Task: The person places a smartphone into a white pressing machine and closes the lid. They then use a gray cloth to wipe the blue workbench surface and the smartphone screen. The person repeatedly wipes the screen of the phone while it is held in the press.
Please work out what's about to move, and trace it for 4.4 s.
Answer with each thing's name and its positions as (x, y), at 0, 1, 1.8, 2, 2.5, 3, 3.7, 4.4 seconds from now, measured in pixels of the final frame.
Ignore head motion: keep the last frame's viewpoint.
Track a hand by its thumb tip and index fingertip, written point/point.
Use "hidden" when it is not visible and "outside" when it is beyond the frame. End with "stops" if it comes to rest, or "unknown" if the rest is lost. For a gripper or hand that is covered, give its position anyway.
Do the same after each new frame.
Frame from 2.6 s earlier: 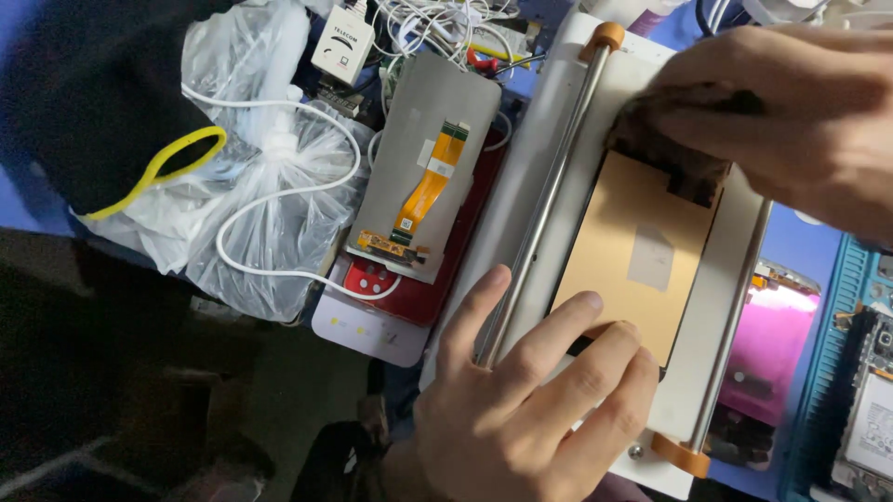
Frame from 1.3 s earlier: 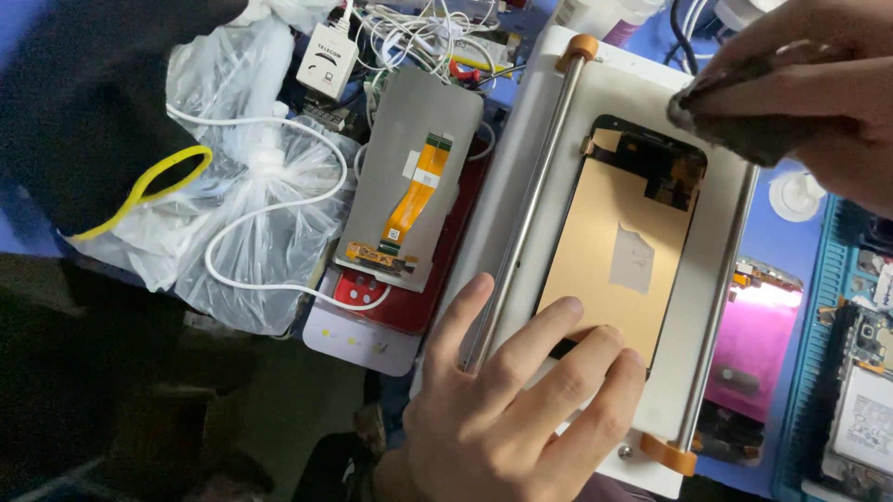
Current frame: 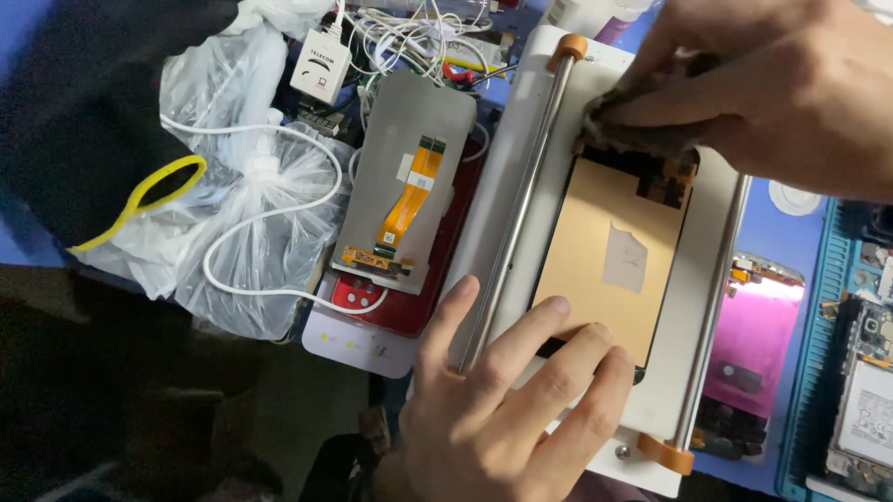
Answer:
gray wiping cloth: (645, 123) (685, 124) (696, 143) (739, 151) (686, 136) (713, 143) (721, 146) (743, 165)
left hand: (607, 347)/(620, 358) (620, 357)/(626, 361) (616, 356)/(628, 362) (617, 354)/(626, 363) outside/(639, 351) (643, 403)/(630, 356) (635, 391)/(631, 356) (616, 355)/(628, 365)
right hand: (663, 108)/(636, 123) (684, 118)/(658, 122) (698, 111)/(678, 137) (727, 130)/(718, 147) (706, 118)/(666, 140) (715, 126)/(713, 136) (742, 126)/(712, 147) (746, 160)/(736, 158)

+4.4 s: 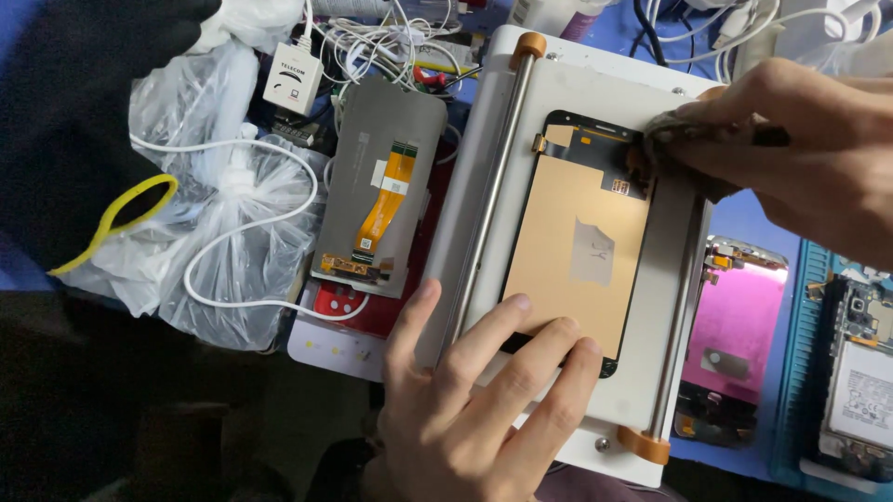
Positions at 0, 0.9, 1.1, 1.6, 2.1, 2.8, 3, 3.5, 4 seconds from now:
gray wiping cloth: (702, 153) (717, 144) (649, 111) (601, 88) (577, 109) (557, 128) (556, 148) (555, 225) (568, 160)
left hand: (588, 344)/(597, 351) outside/(588, 336) outside/(588, 336) outside/(578, 344) outside/(580, 342) (630, 497)/(575, 336) (632, 490)/(577, 337) (607, 483)/(571, 384) (569, 443)/(552, 404)
right hand: (705, 148)/(694, 147) (723, 139)/(684, 118) (654, 95)/(617, 96) (641, 70)/(561, 89) (608, 85)/(543, 119) (589, 122)/(533, 147) (574, 144)/(540, 162) (581, 191)/(549, 205) (573, 157)/(550, 174)

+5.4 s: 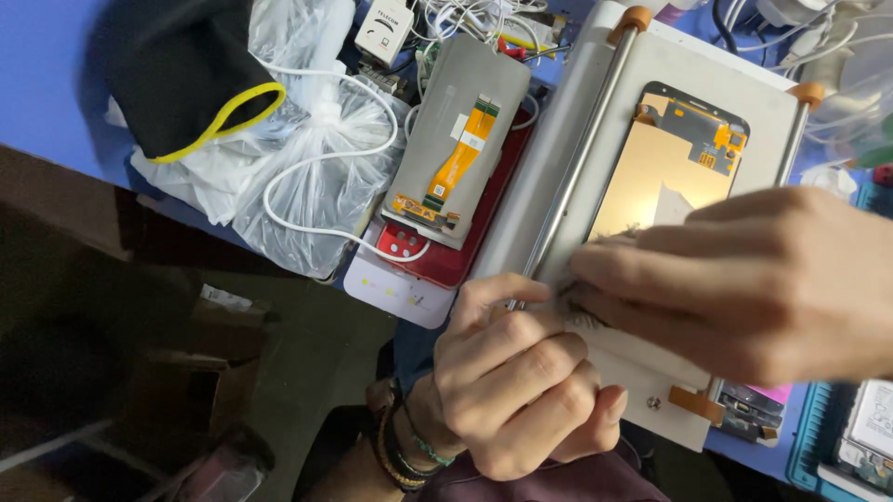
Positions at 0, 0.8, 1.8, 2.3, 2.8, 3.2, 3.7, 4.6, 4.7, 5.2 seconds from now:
gray wiping cloth: (607, 300) (636, 314) (612, 201) (595, 315) (606, 334) (614, 348) (625, 366) (656, 341) (721, 392) (712, 378)
left hand: (624, 374)/(586, 380) (620, 377)/(597, 379) (612, 360)/(584, 373) (586, 377)/(560, 393) (509, 404)/(520, 408) (518, 408)/(532, 407) (511, 417)/(532, 403) (598, 391)/(547, 268) (607, 400)/(562, 268) (613, 363)/(595, 265)
right hand: (628, 302)/(598, 281) (671, 348)/(623, 311) (638, 212)/(623, 191) (615, 354)/(574, 342) (641, 464)/(603, 456) (636, 451)/(627, 442) (627, 413)/(590, 395) (677, 378)/(646, 345) (720, 416)/(701, 376) (708, 399)/(682, 379)

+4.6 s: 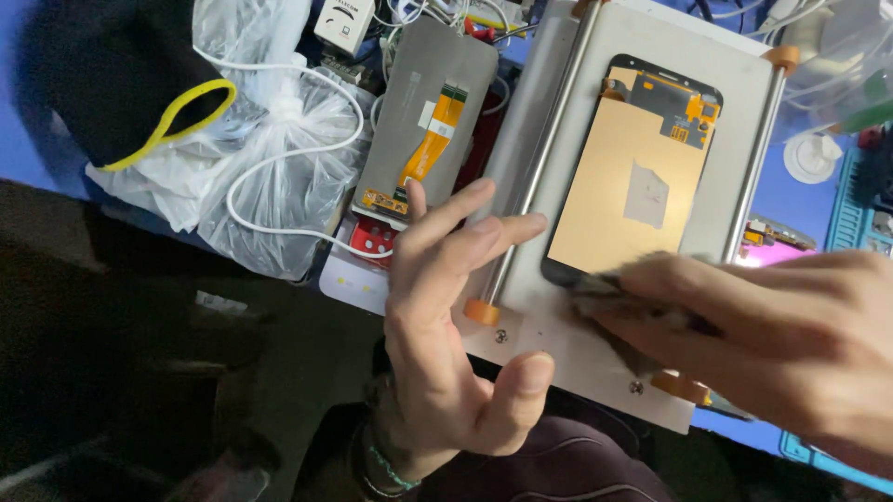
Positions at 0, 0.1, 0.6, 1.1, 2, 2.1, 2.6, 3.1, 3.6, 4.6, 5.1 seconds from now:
gray wiping cloth: (628, 310) (699, 356) (690, 344) (790, 272) (866, 480) outside outside outside (772, 267) (699, 292) (665, 277)
left hand: (551, 356)/(493, 238) (559, 364)/(511, 238) (569, 329)/(550, 234) (600, 298)/(590, 239) outside outside outside (853, 482)/(881, 451) (618, 284)/(615, 232) (553, 297)/(559, 194) (577, 292)/(545, 166)
right hand: (651, 345)/(617, 315) (699, 380)/(677, 342) (687, 365)/(661, 347) (843, 289)/(833, 290) outside outside outside outside/(863, 467) (757, 300)/(751, 270) (700, 316)/(687, 261) (677, 303)/(659, 256)

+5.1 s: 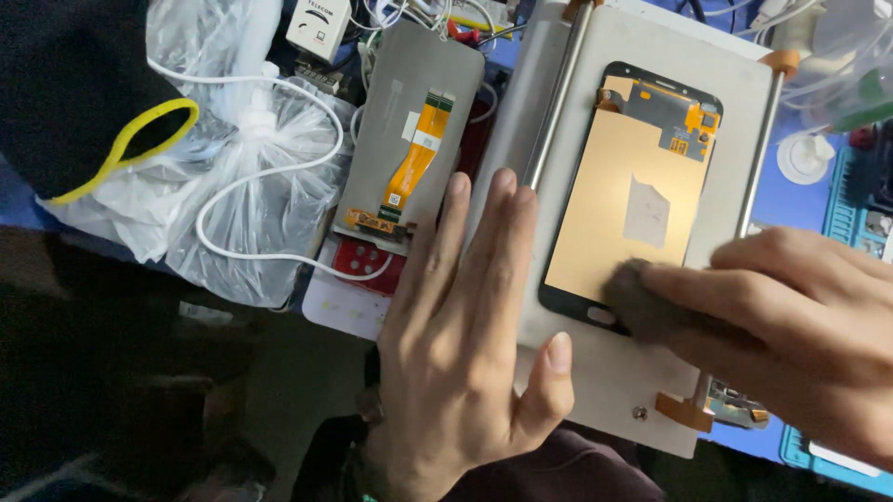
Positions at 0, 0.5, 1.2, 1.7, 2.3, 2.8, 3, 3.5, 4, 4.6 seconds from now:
gray wiping cloth: (659, 307) (625, 284) (705, 281) (698, 299) (689, 311) (700, 289) (714, 176) (715, 179) (711, 205) (667, 163)
left hand: (563, 336)/(528, 200) (604, 341)/(519, 203) (609, 353)/(524, 208) (614, 349)/(527, 208) (620, 350)/(532, 209) (620, 351)/(532, 209) (615, 348)/(529, 209) stops
right hand: (672, 334)/(653, 285) (650, 311)/(638, 268) (708, 307)/(702, 253) (719, 334)/(702, 271) (702, 323)/(693, 277) (713, 303)/(700, 255) (720, 212)/(712, 183) (718, 202)/(707, 160) (716, 222)/(715, 169) (672, 189)/(671, 143)

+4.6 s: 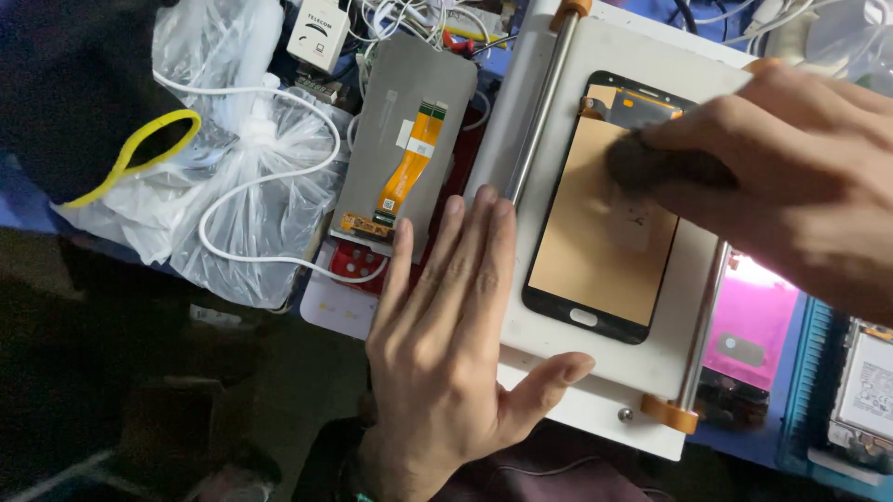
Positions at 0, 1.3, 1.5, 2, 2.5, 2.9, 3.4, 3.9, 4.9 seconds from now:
gray wiping cloth: (656, 165) (612, 165) (610, 187) (609, 158) (591, 259) (588, 272) (612, 162) (586, 255) (580, 282)
left hand: (584, 355)/(507, 214) (586, 358)/(508, 215) (583, 361)/(508, 213) (587, 366)/(505, 215) (585, 366)/(505, 217) (593, 365)/(507, 214) (588, 369)/(511, 218) (595, 376)/(512, 217) (593, 363)/(510, 211)
right hand: (661, 191)/(659, 144) (632, 194)/(612, 146) (628, 211)/(609, 159) (625, 208)/(591, 174) (627, 269)/(584, 231) (633, 285)/(602, 253) (646, 211)/(593, 198) (642, 275)/(619, 256) (626, 299)/(593, 266)

